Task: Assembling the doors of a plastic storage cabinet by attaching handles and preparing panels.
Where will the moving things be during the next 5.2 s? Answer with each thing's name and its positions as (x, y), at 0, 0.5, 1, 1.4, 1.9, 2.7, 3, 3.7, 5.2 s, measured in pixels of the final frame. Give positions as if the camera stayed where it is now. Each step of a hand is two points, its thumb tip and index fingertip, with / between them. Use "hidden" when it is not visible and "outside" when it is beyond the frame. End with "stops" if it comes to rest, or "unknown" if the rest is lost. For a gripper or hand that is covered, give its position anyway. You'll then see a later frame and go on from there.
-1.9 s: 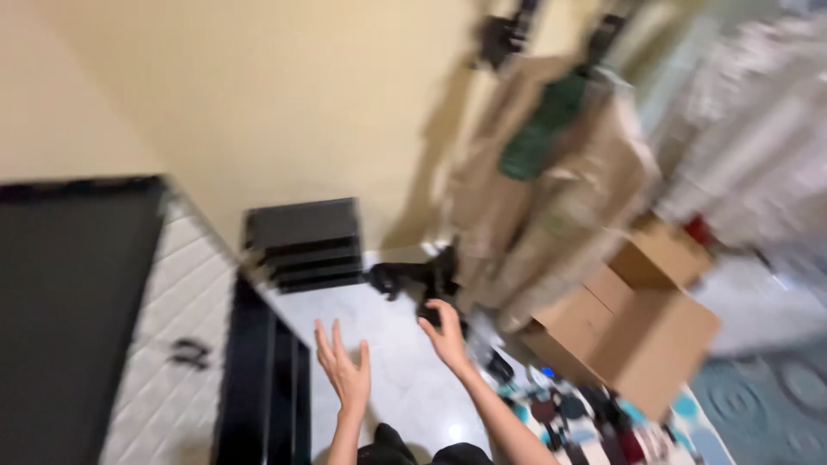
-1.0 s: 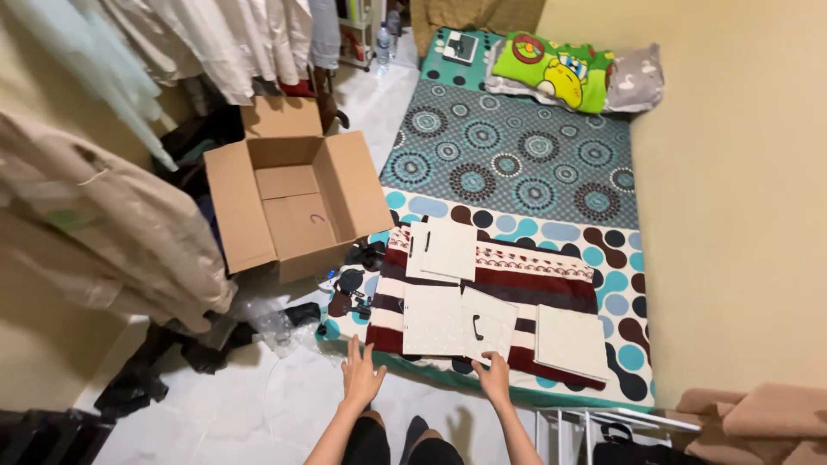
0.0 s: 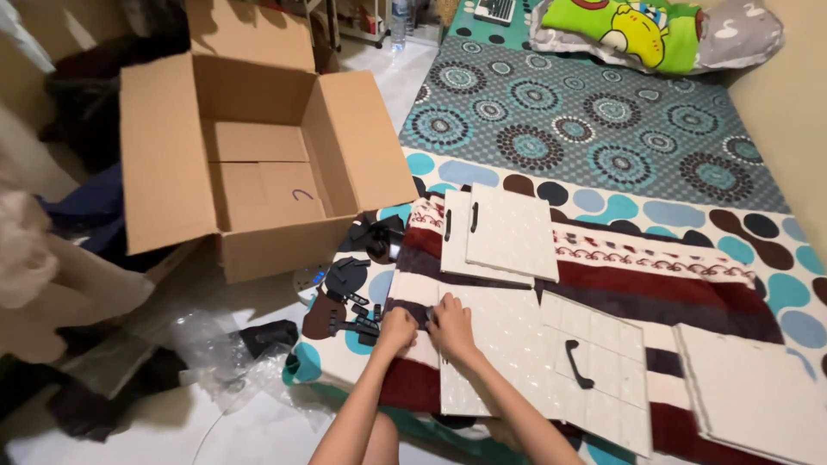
white quilted door panel: (492, 351) (490, 352) (531, 355) (533, 358) (526, 373) (526, 359) (530, 360) (523, 357) (523, 355)
black plastic door handle: hidden (490, 321) (490, 344) (481, 338) (492, 342) (493, 335) (493, 341) stops
left hand: (413, 316)/(414, 320) (451, 327)/(445, 333) (480, 321)/(487, 318) (479, 324)/(488, 321) (495, 362)/(499, 324) (498, 351)/(494, 315) (491, 332)/(497, 318) (480, 336)/(486, 324) (490, 329)/(496, 318)
right hand: (428, 323)/(435, 316) (498, 313)/(493, 320) (503, 339)/(494, 337) (490, 335)/(486, 331) (497, 343)/(499, 352) (498, 326)/(505, 333) (505, 326)/(510, 339) (490, 324)/(493, 341) (509, 328)/(528, 330)

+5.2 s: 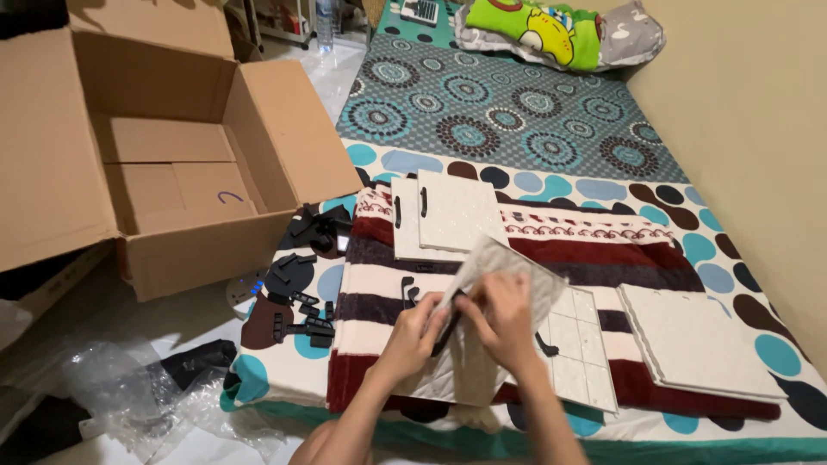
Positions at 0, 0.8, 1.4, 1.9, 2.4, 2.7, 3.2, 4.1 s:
white quilted door panel: (478, 323) (466, 343) (500, 344) (480, 347) (484, 368) (492, 380) (513, 429) (463, 405)
black plastic door handle: (447, 325) (468, 307) (493, 301) (481, 306) (486, 319) (493, 334) (504, 392) (476, 358)
left hand: (442, 310)/(445, 299) (477, 329)/(467, 295) (458, 316)/(445, 303) (456, 301)/(442, 297) (463, 315)/(447, 304) (470, 335)/(458, 322) (478, 390)/(463, 373) (459, 356)/(434, 348)
right hand: (458, 301)/(474, 298) (473, 318)/(476, 289) (516, 305)/(522, 281) (475, 314)/(480, 308) (486, 325)/(486, 313) (494, 347)/(501, 335) (502, 412)/(508, 394) (475, 370)/(472, 333)

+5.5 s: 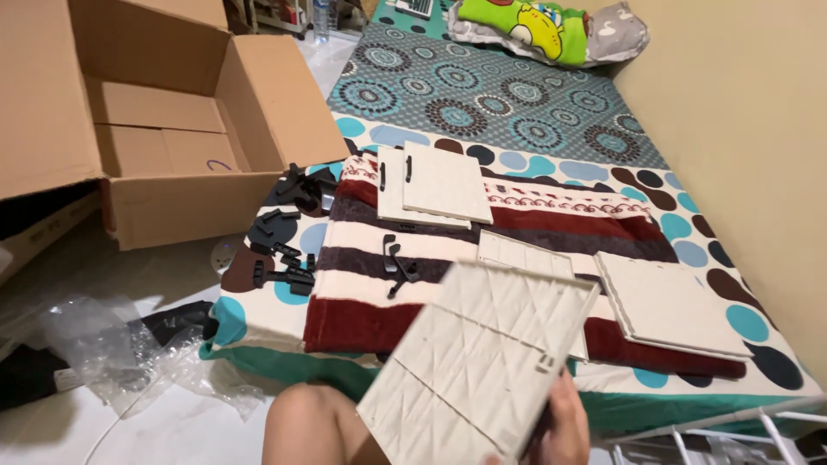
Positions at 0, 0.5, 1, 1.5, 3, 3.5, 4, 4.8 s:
white quilted door panel: (476, 368) (480, 358) (484, 350) (466, 340) (417, 370) (406, 377) (407, 378) (411, 382)
black plastic door handle: hidden hidden (578, 403) (506, 302) (473, 310) (455, 314) (453, 319) (466, 318)

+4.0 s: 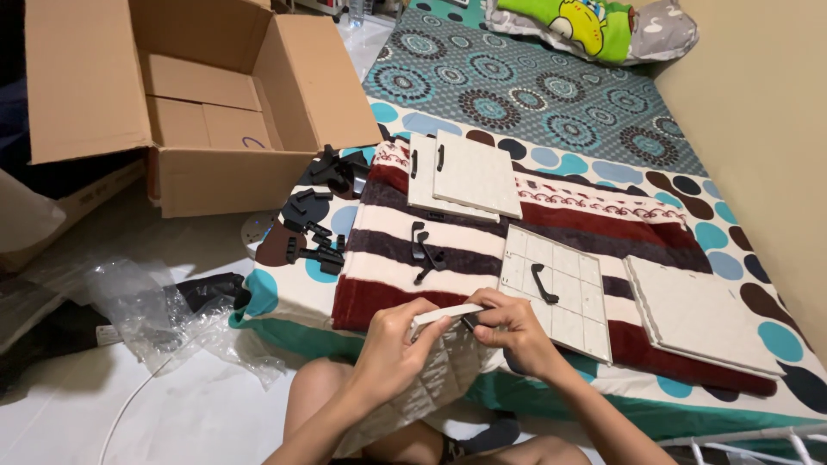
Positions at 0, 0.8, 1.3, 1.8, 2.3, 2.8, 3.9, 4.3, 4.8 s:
white quilted door panel: (424, 378) (427, 383) (471, 357) (436, 328) (425, 385) (453, 306) (509, 175) stops
black plastic door handle: (473, 323) (486, 323) (503, 353) (486, 299) (474, 262) (465, 235) (542, 188) stops
black plastic door handle: (541, 284) (541, 284) (541, 284) (541, 284) (541, 284) (541, 284) (541, 284) (541, 284) (586, 277)
left hand: (445, 320)/(441, 315) (444, 325)/(442, 319) (450, 377)/(446, 359) (405, 438)/(436, 426) (374, 437)/(372, 421) (344, 299)/(338, 273) (401, 276)/(389, 262) (397, 280)/(386, 265) (459, 333)/(484, 310)
right hand: (472, 335)/(472, 334) (470, 337)/(473, 308) (482, 369)/(488, 328) (515, 334)/(527, 323) (508, 334)/(534, 303) (516, 321)/(510, 304) (505, 202)/(487, 205) (568, 271)/(564, 273) (566, 294)/(568, 295)

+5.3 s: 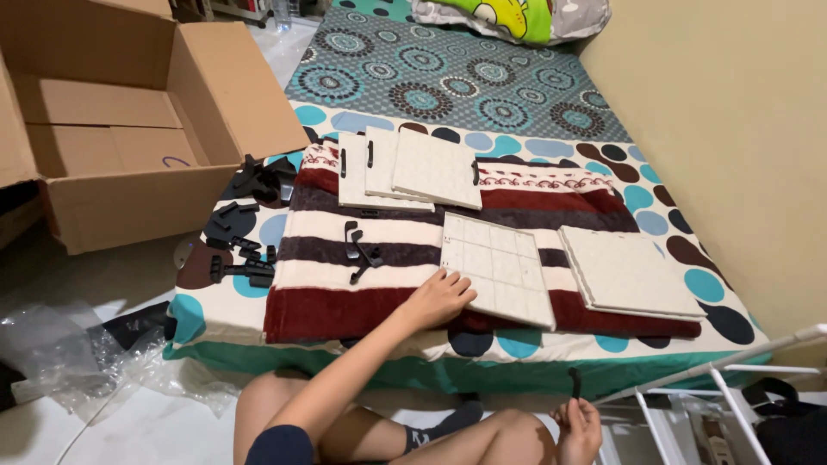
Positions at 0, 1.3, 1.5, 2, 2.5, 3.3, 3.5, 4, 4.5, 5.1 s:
white quilted door panel: (495, 270) (433, 259) (432, 256) (428, 251) (424, 252) (421, 260) (426, 274) (429, 264) (426, 273) (425, 272)
black plastic door handle: (575, 387) (403, 282) (387, 278) (370, 269) (365, 277) (382, 301) (388, 311) (420, 313) stops
left hand: (462, 303)/(466, 294) (379, 243)/(380, 227) (379, 243)/(380, 230) (382, 244)/(384, 236) (380, 246)/(381, 239) (387, 287)/(370, 252) (391, 296)/(370, 263) (413, 308)/(382, 277) (422, 308)/(382, 289) (420, 309)/(372, 293)
right hand: (576, 400)/(577, 399) (409, 287)/(402, 291) (398, 287)/(392, 292) (386, 281)/(383, 291) (385, 286)/(385, 288) (413, 310)/(414, 302) (424, 369)/(405, 375) (445, 316)/(443, 307) (443, 312)/(453, 309) (442, 313)/(444, 309)

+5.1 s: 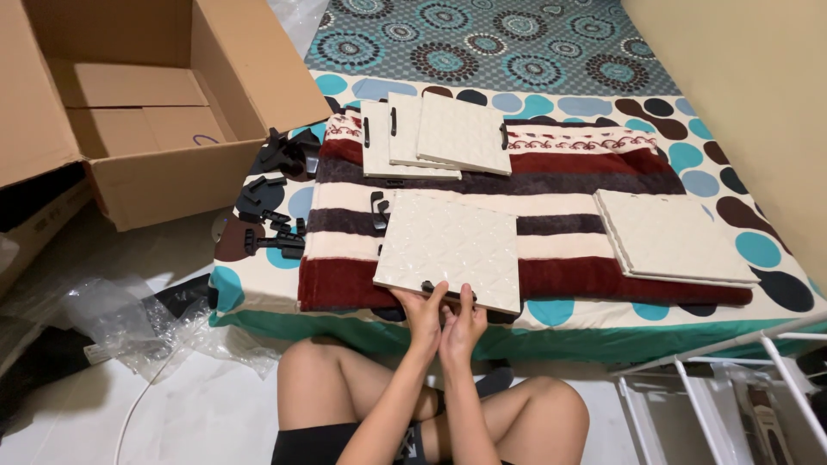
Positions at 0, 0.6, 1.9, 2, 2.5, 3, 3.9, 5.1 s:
left hand: (445, 285)/(396, 269) (456, 299)/(460, 283) (458, 294)/(447, 301) (457, 295)/(447, 301) (456, 299)/(449, 301) (429, 322)/(421, 315) (427, 294)/(420, 284) (430, 291)/(417, 279)
right hand: (468, 289)/(469, 285) (485, 292)/(468, 290) (469, 289)/(455, 293) (468, 290)/(454, 294) (469, 292)/(462, 302) (471, 293)/(463, 292) (446, 295)/(457, 280) (471, 306)/(489, 305)

